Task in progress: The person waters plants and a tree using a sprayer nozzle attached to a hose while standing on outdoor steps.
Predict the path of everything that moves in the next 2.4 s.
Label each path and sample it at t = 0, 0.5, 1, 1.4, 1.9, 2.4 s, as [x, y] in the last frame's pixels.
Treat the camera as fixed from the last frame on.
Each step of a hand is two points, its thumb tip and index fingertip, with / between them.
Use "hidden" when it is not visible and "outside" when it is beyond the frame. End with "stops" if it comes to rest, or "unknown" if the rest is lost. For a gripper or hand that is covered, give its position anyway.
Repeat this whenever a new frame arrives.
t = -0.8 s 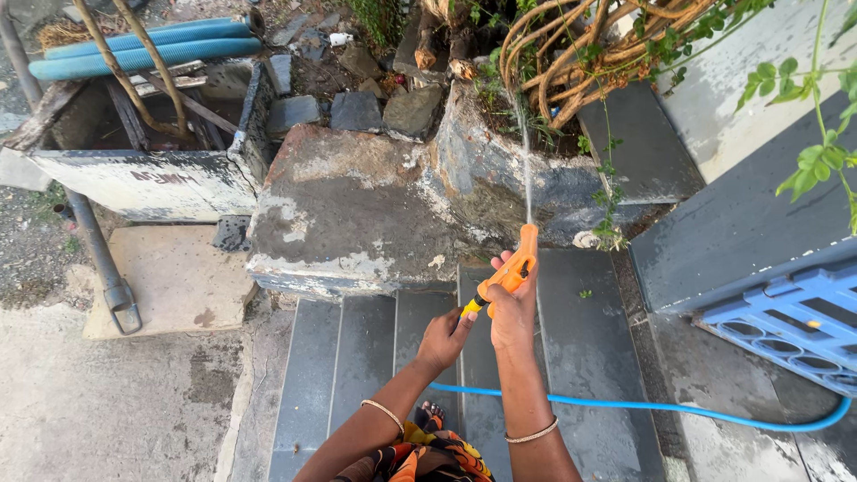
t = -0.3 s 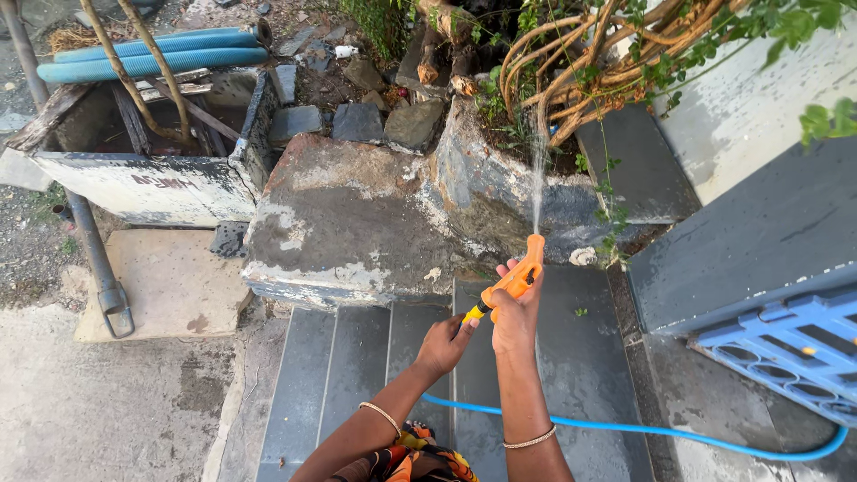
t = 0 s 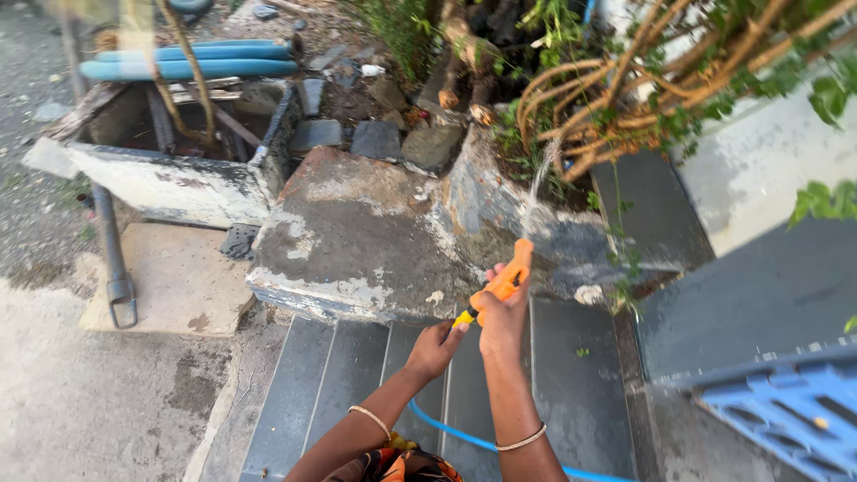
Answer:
orange sprayer nozzle: [509, 277] [307, 306] outside outside outside outside
blue garden hose: [458, 434] [379, 400] [318, 446] outside outside outside
left hand: [465, 326]/[453, 340] [341, 349]/[365, 354] outside/[242, 474] outside outside outside
right hand: [482, 295]/[517, 256] [326, 335]/[291, 296] outside outside outside outside

